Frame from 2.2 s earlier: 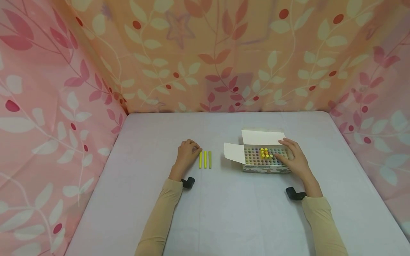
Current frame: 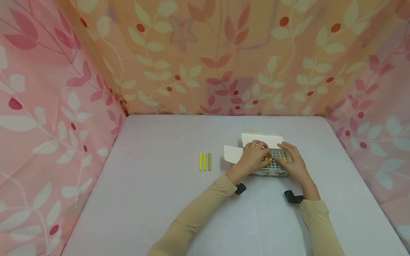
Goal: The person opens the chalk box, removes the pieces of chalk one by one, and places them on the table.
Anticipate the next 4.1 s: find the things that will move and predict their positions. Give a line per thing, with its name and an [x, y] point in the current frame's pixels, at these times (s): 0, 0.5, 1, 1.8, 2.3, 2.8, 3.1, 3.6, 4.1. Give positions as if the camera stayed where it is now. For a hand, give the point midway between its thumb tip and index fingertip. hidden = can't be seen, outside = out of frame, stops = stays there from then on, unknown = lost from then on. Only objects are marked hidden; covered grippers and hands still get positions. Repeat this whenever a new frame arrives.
pale yellow chalk stick: [270, 158] [271, 158] [274, 154] [269, 151] [257, 147] [244, 145] [234, 143] [219, 142] [206, 146]
left hand: [271, 159] [271, 159] [276, 153] [270, 146] [257, 142] [243, 140] [232, 137] [215, 136] [203, 140]

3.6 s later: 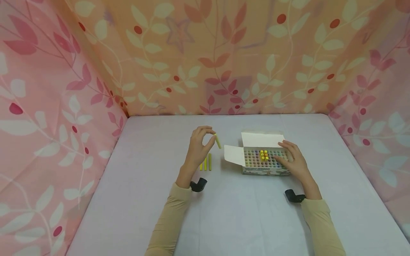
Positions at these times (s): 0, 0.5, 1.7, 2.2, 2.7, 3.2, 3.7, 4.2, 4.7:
pale yellow chalk stick: [218, 142] [205, 146] [195, 162] stops
left hand: [214, 136] [202, 140] [194, 152] [195, 154] [195, 154] [198, 150] [215, 143] [241, 145] [259, 150]

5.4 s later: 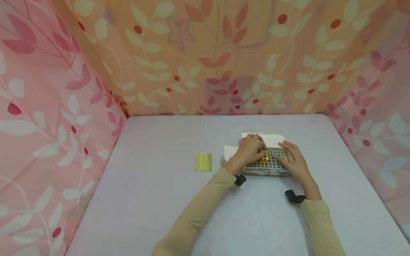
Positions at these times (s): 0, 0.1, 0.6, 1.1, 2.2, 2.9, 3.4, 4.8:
yellow chalk stick: [266, 152] [266, 152] [266, 152] [268, 150] [251, 142] [230, 142] [216, 143] [190, 162]
left hand: [266, 152] [266, 152] [267, 152] [269, 146] [251, 138] [229, 137] [213, 139] [189, 152]

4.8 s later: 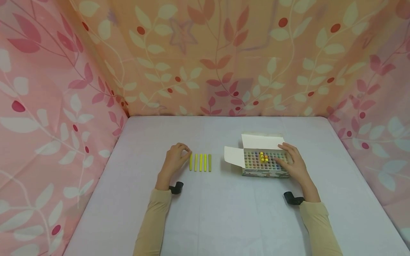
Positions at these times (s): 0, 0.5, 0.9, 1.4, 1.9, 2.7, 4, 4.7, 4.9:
left hand: [189, 153] [189, 153] [190, 154] [190, 154] [190, 155] [196, 149] [244, 152] [259, 153] [261, 153]

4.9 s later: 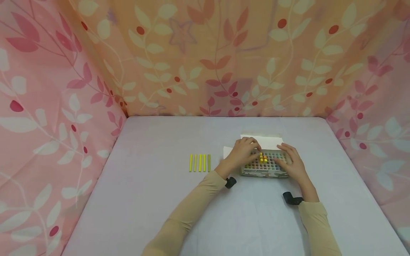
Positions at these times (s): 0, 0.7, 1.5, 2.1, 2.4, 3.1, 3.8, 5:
yellow chalk stick: [261, 154] [261, 154] [262, 150] [251, 146] [242, 144] [223, 143] [208, 147] [187, 163]
left hand: [260, 153] [262, 154] [262, 148] [251, 141] [242, 139] [223, 138] [207, 141] [186, 152]

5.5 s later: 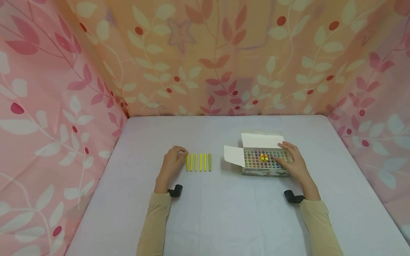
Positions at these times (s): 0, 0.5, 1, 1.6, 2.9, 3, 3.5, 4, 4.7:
left hand: [186, 153] [186, 153] [186, 153] [187, 154] [187, 155] [187, 155] [187, 153] [203, 145] [238, 150]

